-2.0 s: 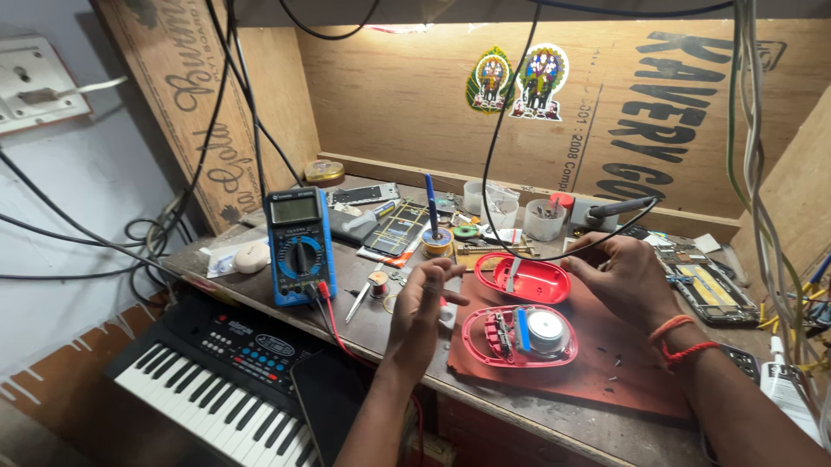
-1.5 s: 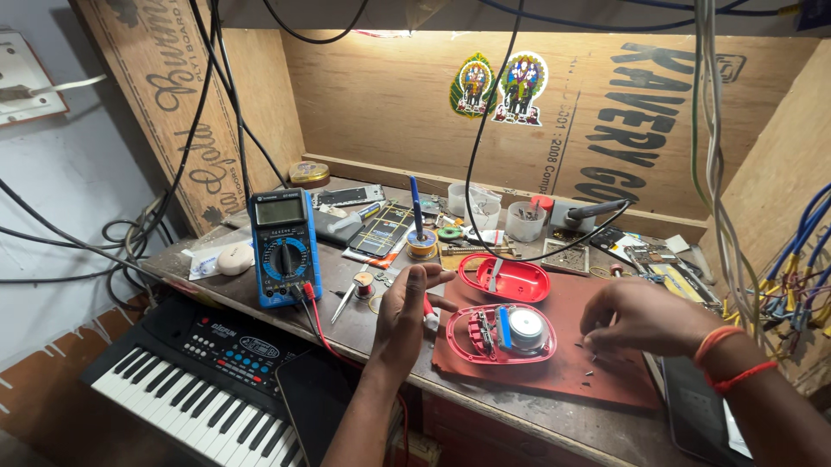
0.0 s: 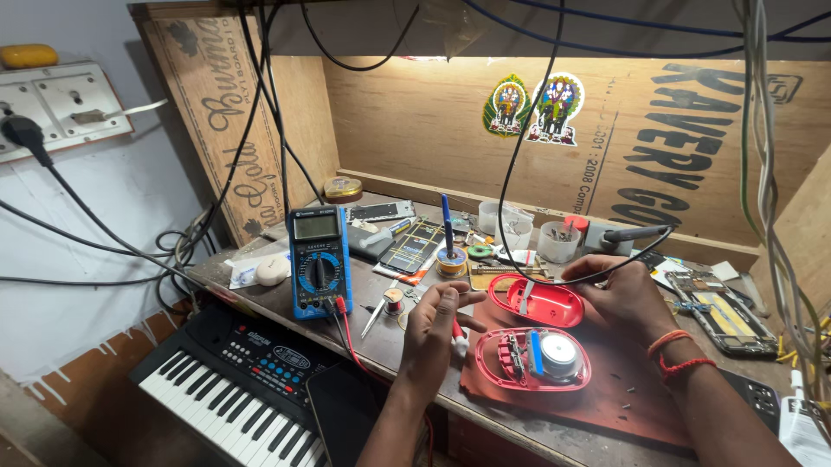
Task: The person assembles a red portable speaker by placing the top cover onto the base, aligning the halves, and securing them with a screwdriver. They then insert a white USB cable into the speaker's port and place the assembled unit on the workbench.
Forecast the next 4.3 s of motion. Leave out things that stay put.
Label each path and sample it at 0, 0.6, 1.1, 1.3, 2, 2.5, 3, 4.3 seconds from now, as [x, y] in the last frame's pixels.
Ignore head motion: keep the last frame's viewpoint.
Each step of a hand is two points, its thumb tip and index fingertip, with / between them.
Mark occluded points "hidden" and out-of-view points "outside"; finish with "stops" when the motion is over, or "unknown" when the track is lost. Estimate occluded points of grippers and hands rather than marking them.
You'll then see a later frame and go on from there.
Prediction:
red speaker top cover: [535, 300] [534, 300] [530, 298] [534, 300] [534, 301] [534, 301] [518, 290] [518, 297]
small screwdriver with red collar and white cap: [456, 330] [465, 332] [462, 351] [467, 351] [466, 350] [466, 348] stops
left hand: [450, 289]/[469, 287] [450, 289]/[469, 285] [460, 309]/[476, 301] [463, 314]/[474, 304] [462, 313]/[473, 304] [465, 309]/[473, 303] [474, 301]/[474, 295] [477, 316]/[466, 280]
right hand: [573, 285]/[570, 275] [557, 304]/[551, 294] [570, 321]/[558, 306] [582, 334]/[576, 330] [591, 303]/[582, 302] [576, 304]/[582, 319] [566, 276]/[562, 275] [571, 292]/[564, 281]

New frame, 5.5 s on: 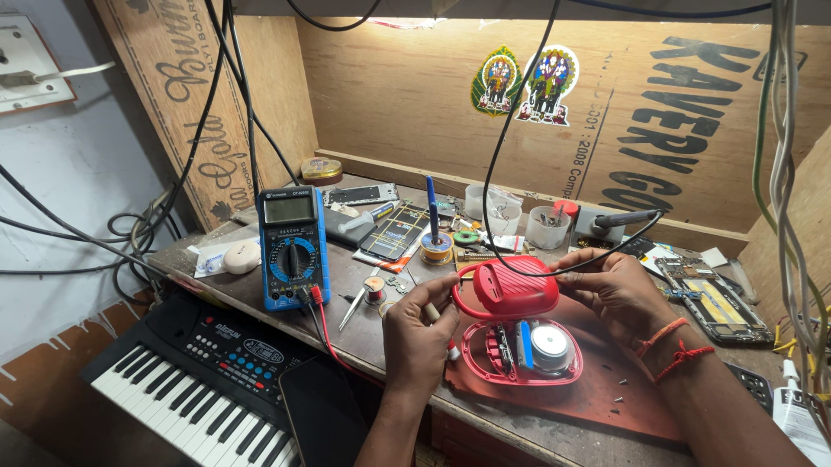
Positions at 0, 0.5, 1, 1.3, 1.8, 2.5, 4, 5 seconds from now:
red speaker top cover: [506, 288] [504, 272] [500, 271] [494, 282] [482, 278] stops
left hand: [461, 302]/[455, 277] [456, 292]/[458, 286] [452, 286]/[452, 274] [474, 308]/[462, 280] [466, 295]/[453, 271] stops
right hand: [563, 275]/[559, 267] [572, 263]/[569, 257] [568, 260]/[560, 252] [560, 268]/[553, 260] [559, 273]/[554, 261] [552, 281]/[548, 268] [552, 288]/[546, 272] [584, 367]/[578, 332]

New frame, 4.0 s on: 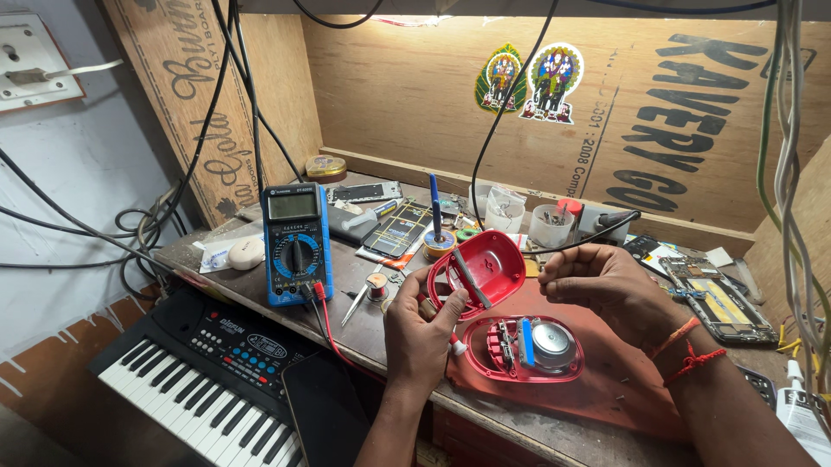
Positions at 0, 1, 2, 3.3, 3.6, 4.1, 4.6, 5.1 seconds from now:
red speaker top cover: [476, 274] [479, 274] [479, 273] [478, 274] [478, 274] [477, 275] [482, 275] [493, 279]
right hand: [555, 287]/[549, 271] [586, 366]/[581, 330] [576, 358]/[580, 327] [573, 347]/[573, 336] [573, 343]/[572, 335] [574, 333]/[561, 326] [555, 291]/[544, 278] [557, 275]/[538, 256]

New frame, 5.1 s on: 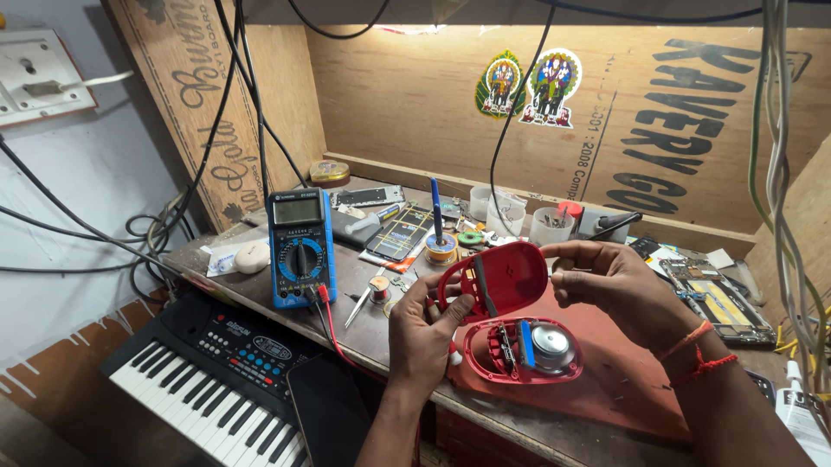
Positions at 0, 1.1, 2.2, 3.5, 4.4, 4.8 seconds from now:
red speaker top cover: [495, 282] [533, 280] [509, 286] stops
left hand: [472, 296]/[463, 277] [478, 299]/[466, 282] [477, 303]/[464, 293] stops
right hand: [558, 277]/[539, 258] [603, 264]/[586, 260] [619, 355]/[625, 339] [631, 366]/[639, 363] [591, 336]/[605, 342] [567, 328]/[548, 323]

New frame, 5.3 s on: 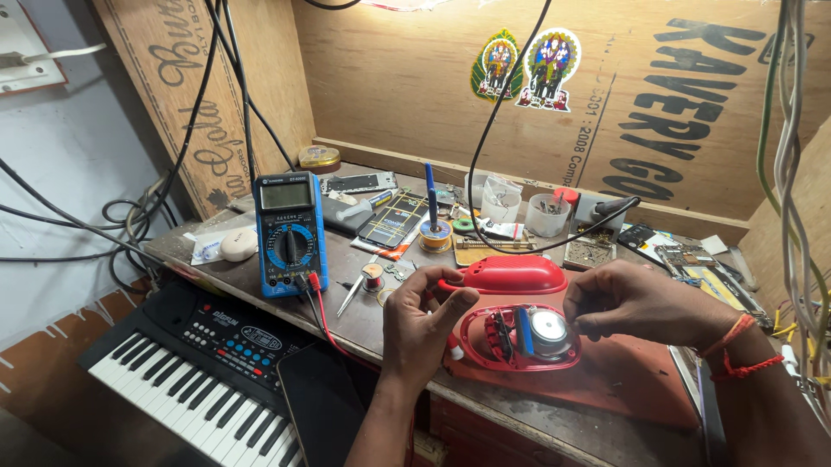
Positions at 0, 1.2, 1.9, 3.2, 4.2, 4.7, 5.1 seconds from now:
right hand: [580, 331]/[567, 328] [575, 322]/[545, 307] [584, 325]/[571, 323] [599, 333]/[597, 333] [573, 339]/[584, 336] [657, 370]/[654, 332] [665, 377]/[657, 342]

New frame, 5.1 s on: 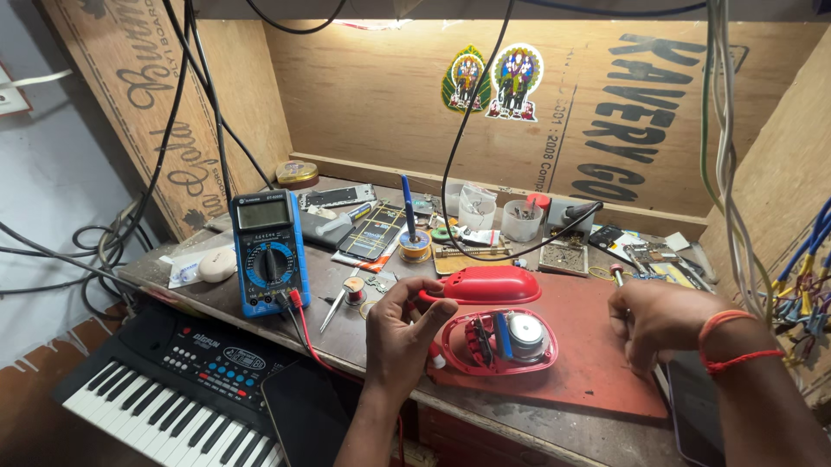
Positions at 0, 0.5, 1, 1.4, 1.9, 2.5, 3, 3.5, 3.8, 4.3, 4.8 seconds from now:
right hand: [641, 370]/[631, 336] [563, 335]/[543, 310] [580, 364]/[587, 337] [595, 400]/[586, 364] [601, 387]/[604, 382] [572, 335]/[578, 336] [568, 328]/[570, 330] [569, 333]/[572, 334] [556, 373]/[591, 373] [561, 369]/[578, 360] [561, 368]/[585, 365]

